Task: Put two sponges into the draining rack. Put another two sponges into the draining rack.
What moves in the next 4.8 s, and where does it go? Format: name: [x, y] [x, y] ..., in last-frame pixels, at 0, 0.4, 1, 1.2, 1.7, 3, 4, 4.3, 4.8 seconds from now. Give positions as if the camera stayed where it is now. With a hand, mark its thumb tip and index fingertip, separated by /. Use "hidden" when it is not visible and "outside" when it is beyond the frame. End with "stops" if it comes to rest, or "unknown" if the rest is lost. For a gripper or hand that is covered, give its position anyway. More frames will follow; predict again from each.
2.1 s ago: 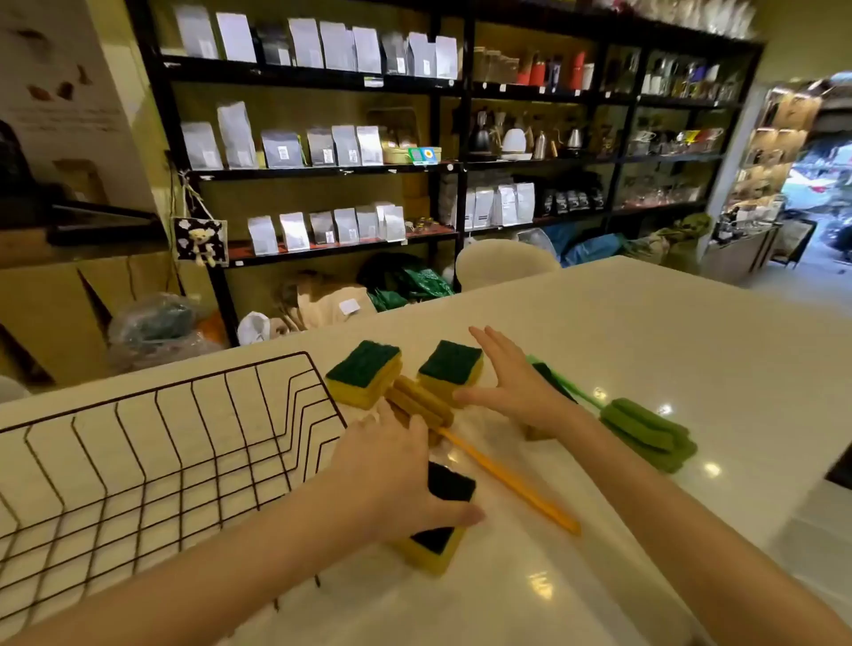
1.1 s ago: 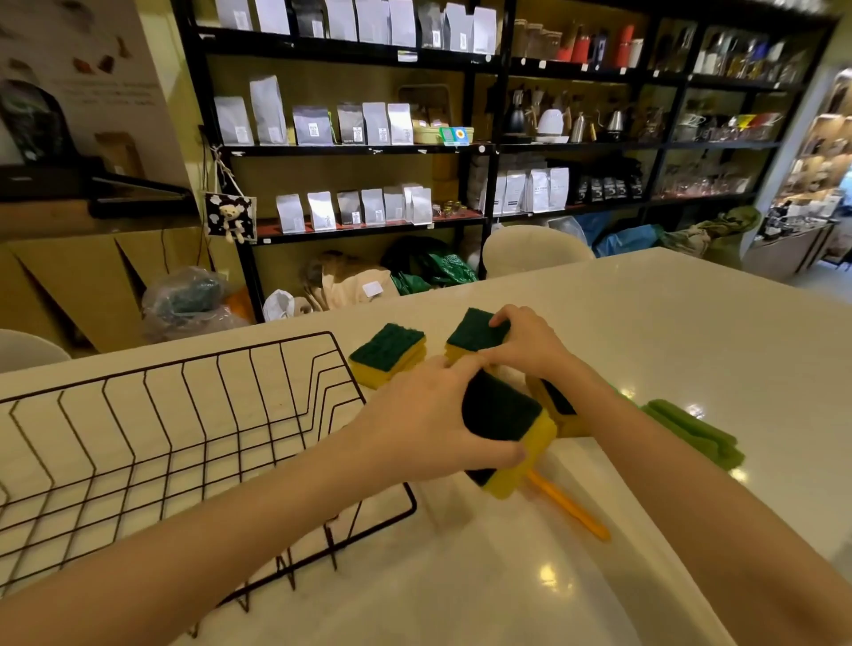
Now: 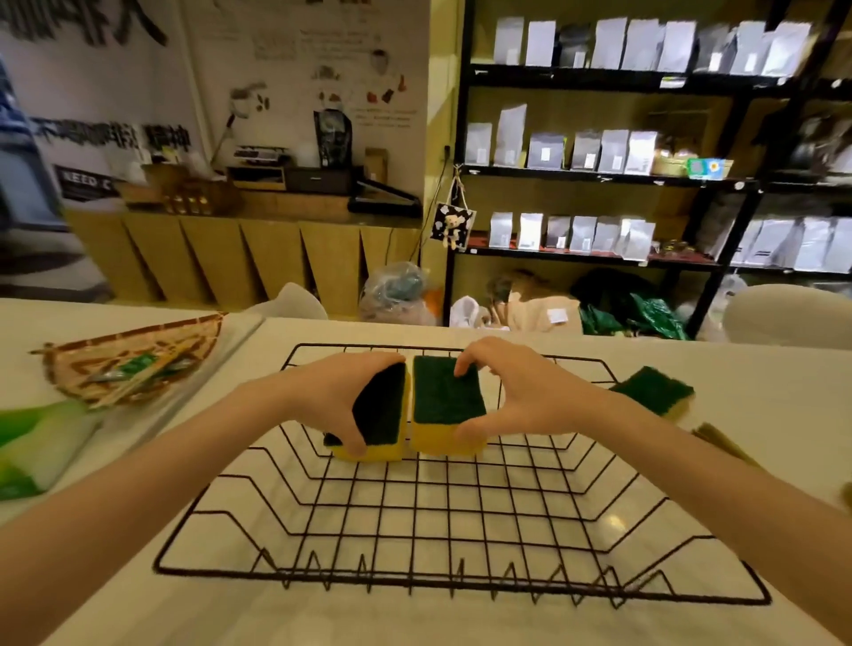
yellow and green sponge: [374, 414] [355, 429] [349, 439] [348, 437] [360, 423] stops
yellow and green sponge: [447, 404] [422, 426] [412, 435] [410, 434] [415, 440] stops
yellow and green sponge: [654, 396] [654, 396] [654, 396] [654, 396] [654, 396] [659, 407] [653, 332] [547, 349] [507, 403]
yellow and green sponge: outside outside outside outside outside outside [739, 365] [616, 356] [572, 401]
left hand: [374, 449]/[415, 355] [359, 463]/[398, 384] [357, 461]/[392, 387] [355, 458]/[394, 381] [393, 452]/[396, 404] [632, 433]/[693, 386] [660, 370]/[677, 289] [557, 388]/[574, 302] [525, 451]/[528, 352]
right hand: [451, 425]/[449, 372] [421, 453]/[424, 395] [410, 461]/[412, 405] [407, 459]/[409, 402] [447, 418]/[443, 357] outside [735, 392]/[740, 314] [610, 388]/[611, 307] [565, 441]/[549, 353]

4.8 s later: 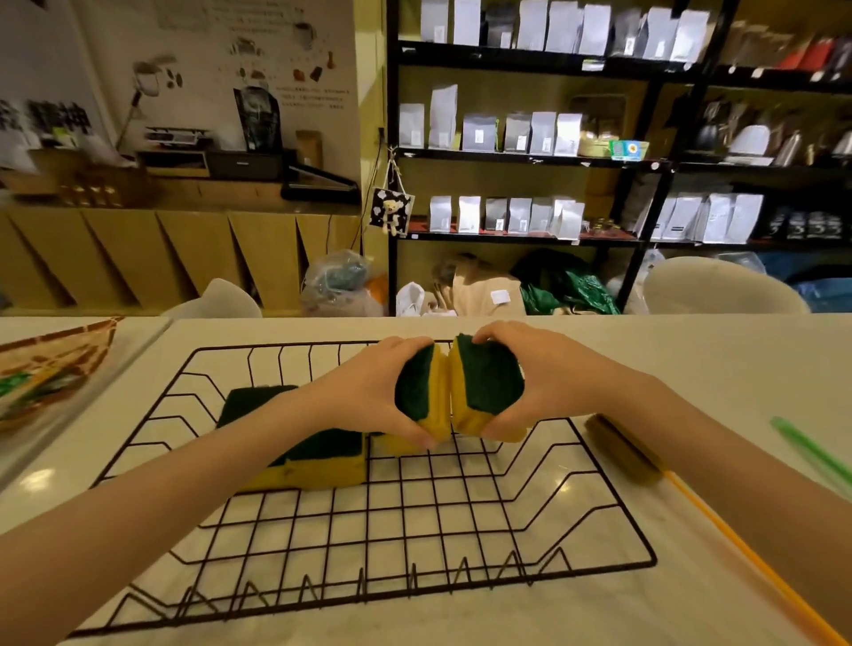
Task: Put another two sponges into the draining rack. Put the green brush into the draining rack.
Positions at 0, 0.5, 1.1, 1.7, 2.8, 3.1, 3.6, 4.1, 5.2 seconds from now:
yellow and green sponge: [417, 396] [409, 436] [407, 436] [400, 434] stops
yellow and green sponge: [487, 386] [466, 426] [466, 430] [465, 409] stops
green sponge brush: [819, 454] [819, 454] [819, 454] hidden outside outside outside [617, 350] [376, 489]
left hand: [440, 442]/[444, 340] [435, 473]/[435, 383] [435, 478]/[437, 386] [676, 413]/[684, 379] [811, 580]/[831, 537] [839, 521]/outside [809, 420]/[814, 414] [564, 342]/[577, 326] [319, 489]/[342, 480]
right hand: [478, 429]/[463, 340] [458, 469]/[443, 386] [456, 473]/[445, 394] [662, 370]/[668, 291] outside outside outside [653, 393]/[653, 318] [397, 519]/[384, 455]

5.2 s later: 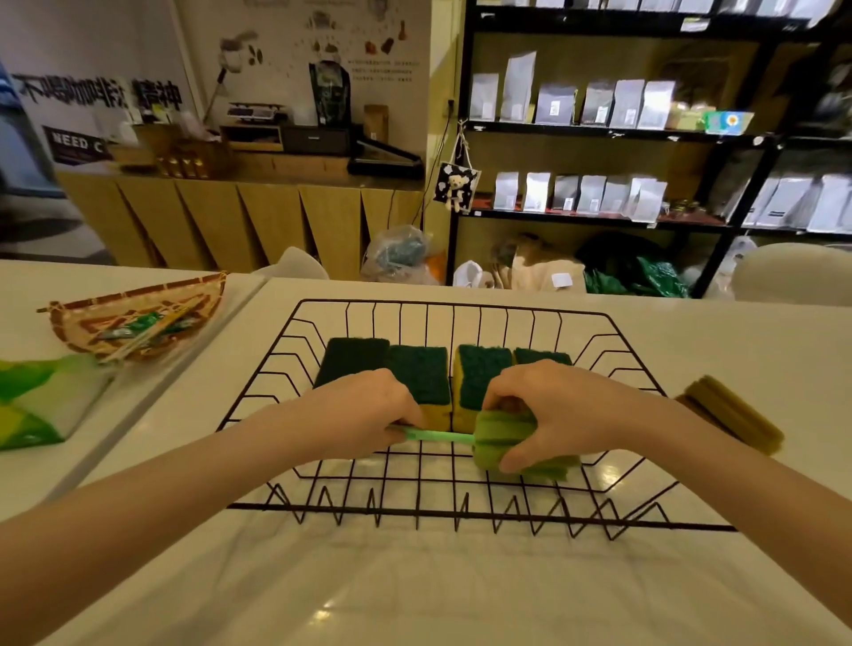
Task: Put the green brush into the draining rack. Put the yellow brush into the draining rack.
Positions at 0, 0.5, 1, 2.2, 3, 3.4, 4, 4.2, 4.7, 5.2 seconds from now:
green sponge brush: [462, 438] [493, 443] [498, 447] [475, 452] stops
yellow sponge brush with orange handle: [732, 414] [732, 414] [732, 414] [732, 414] outside outside [556, 341] [487, 384] [431, 465] [419, 489]
left hand: [414, 431]/[432, 426] [448, 433]/[470, 425] [451, 444]/[467, 436] [758, 457]/[819, 407] [756, 427]/[800, 412] [758, 344]/[816, 318] [487, 337]/[532, 277] [428, 384]/[464, 321] [379, 469]/[406, 404] [369, 488]/[394, 433]
right hand: [489, 463]/[475, 407] [524, 470]/[519, 417] [527, 473]/[514, 417] [846, 515]/[839, 465] [836, 515]/[831, 502] [826, 428]/[820, 410] [568, 366]/[558, 346] [507, 403]/[499, 386] [454, 482]/[446, 459] [437, 490]/[427, 481]

